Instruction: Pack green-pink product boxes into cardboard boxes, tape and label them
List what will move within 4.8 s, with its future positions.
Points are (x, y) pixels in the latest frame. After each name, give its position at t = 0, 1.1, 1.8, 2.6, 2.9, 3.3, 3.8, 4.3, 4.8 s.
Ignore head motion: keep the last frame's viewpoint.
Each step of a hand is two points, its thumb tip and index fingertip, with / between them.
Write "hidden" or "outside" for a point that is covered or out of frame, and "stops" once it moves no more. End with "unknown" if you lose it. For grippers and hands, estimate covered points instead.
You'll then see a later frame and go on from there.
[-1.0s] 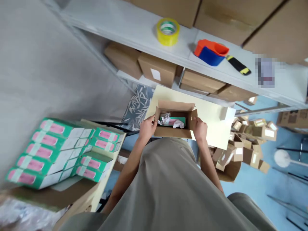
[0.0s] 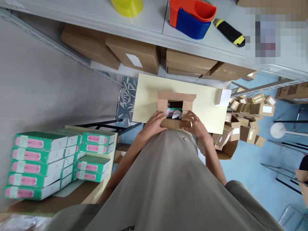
small brown cardboard box: (175, 111) (174, 103) (174, 107) (174, 108) stops
orange and blue tape dispenser: (192, 18) (192, 18) (192, 18) (192, 18) (192, 18) (187, 18) (178, 87) (173, 115) (170, 123)
left hand: (166, 128)/(168, 116) (162, 108)/(153, 87) (158, 104)/(159, 102) (158, 103)/(159, 103) (157, 83)/(159, 82) (178, 44)/(185, 43) (168, 104)/(168, 101) (164, 117)/(164, 112) (165, 116)/(162, 115)
right hand: (183, 127)/(184, 116) (185, 107)/(198, 92) (189, 104)/(187, 104) (188, 108)/(186, 107) (195, 84)/(194, 80) (188, 31)/(193, 18) (174, 93)/(176, 88) (171, 122)/(170, 116) (170, 131)/(172, 123)

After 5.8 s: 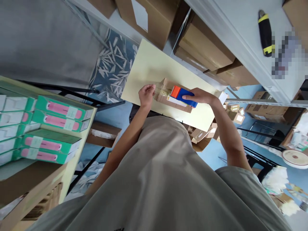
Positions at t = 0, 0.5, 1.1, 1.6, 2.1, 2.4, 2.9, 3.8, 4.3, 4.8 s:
small brown cardboard box: (174, 98) (171, 94) (182, 95) (182, 96) (180, 96) (180, 97) (177, 95) (174, 84) stops
orange and blue tape dispenser: (183, 96) (182, 97) (203, 100) (207, 106) (201, 104) (202, 107) (204, 107) (201, 108) (200, 107) (199, 114)
left hand: (155, 83)/(153, 87) (159, 85)/(155, 81) (167, 81)/(167, 79) (168, 80)/(164, 77) (169, 80)/(165, 76) (167, 82)/(161, 78) (167, 91)/(160, 94) (153, 88)/(153, 88) (166, 98)/(167, 99) (178, 112)/(177, 113)
right hand: (181, 98)/(188, 101) (178, 98)/(186, 102) (199, 102)/(203, 109) (201, 109)/(204, 112) (193, 105)/(195, 105) (199, 110)/(200, 108) (190, 99)/(186, 102) (195, 113)/(198, 110) (194, 108)/(196, 108) (192, 114)/(195, 111)

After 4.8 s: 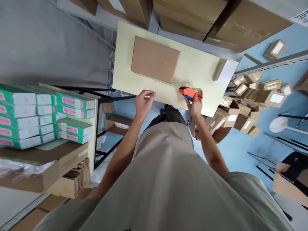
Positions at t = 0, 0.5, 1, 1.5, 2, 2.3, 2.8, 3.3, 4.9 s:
small brown cardboard box: (155, 60) (155, 60) (155, 60) (155, 60) (155, 60) (155, 60) (155, 60) (152, 56) (153, 71)
orange and blue tape dispenser: (191, 94) (180, 115) (178, 115) (178, 111) (176, 108) (181, 108) (185, 89) (184, 89) (159, 94)
left hand: (154, 93)/(155, 94) (161, 112)/(163, 111) (162, 111)/(164, 109) (166, 110)/(168, 110) (165, 106)/(164, 107) (161, 101)/(160, 103) (154, 82)/(155, 82) (164, 69)/(160, 65) (167, 66)/(150, 53)
right hand: (185, 96)/(192, 93) (177, 117)/(183, 110) (176, 119)/(178, 109) (176, 115)/(178, 109) (175, 114)/(178, 106) (182, 115)/(187, 107) (183, 92)/(188, 89) (181, 94)/(185, 91) (156, 99)/(153, 97)

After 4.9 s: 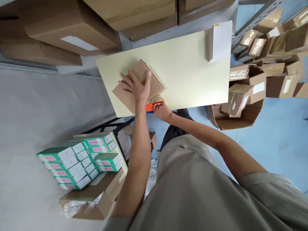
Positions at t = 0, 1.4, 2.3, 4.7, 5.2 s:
small brown cardboard box: (139, 87) (130, 88) (126, 92) (140, 86) (148, 89)
orange and blue tape dispenser: (154, 106) hidden (162, 70) outside outside
left hand: (149, 74)/(129, 70) (158, 105)/(158, 95) (151, 99)/(153, 97) (112, 79)/(119, 83) (134, 92)/(134, 96)

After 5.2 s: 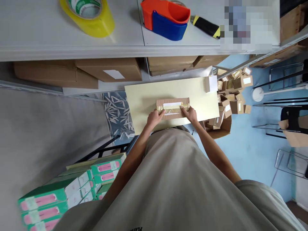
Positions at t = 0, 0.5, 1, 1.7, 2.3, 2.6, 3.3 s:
small brown cardboard box: (173, 108) (174, 103) (174, 103) (180, 100) stops
white shipping label: hidden hidden hidden (210, 84) (215, 93) (214, 94) (213, 97)
left hand: (165, 110)/(160, 113) (167, 117)/(161, 108) (174, 112)/(161, 101) (208, 90)/(207, 88) (206, 96)/(208, 89) (206, 96)/(206, 89) (213, 98)/(204, 103)
right hand: (181, 106)/(184, 109) (185, 113)/(185, 107) (200, 105)/(196, 96) (210, 76)/(207, 76) (218, 101)/(215, 103) (218, 104)/(214, 105) (220, 90)/(217, 93)

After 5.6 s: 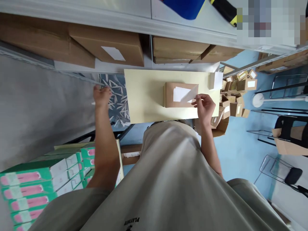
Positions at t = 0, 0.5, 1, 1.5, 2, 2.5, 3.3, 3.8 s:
white shipping label: (189, 96) (188, 93) (192, 97) (184, 107) (185, 95) (181, 95) (183, 94) (180, 94)
right hand: (197, 95)/(195, 97) (181, 108)/(177, 106) (202, 93)/(199, 95) (196, 115)/(193, 117) (196, 92)/(195, 98) (190, 95)/(189, 97) (174, 104)/(174, 94) (185, 98)/(189, 89)

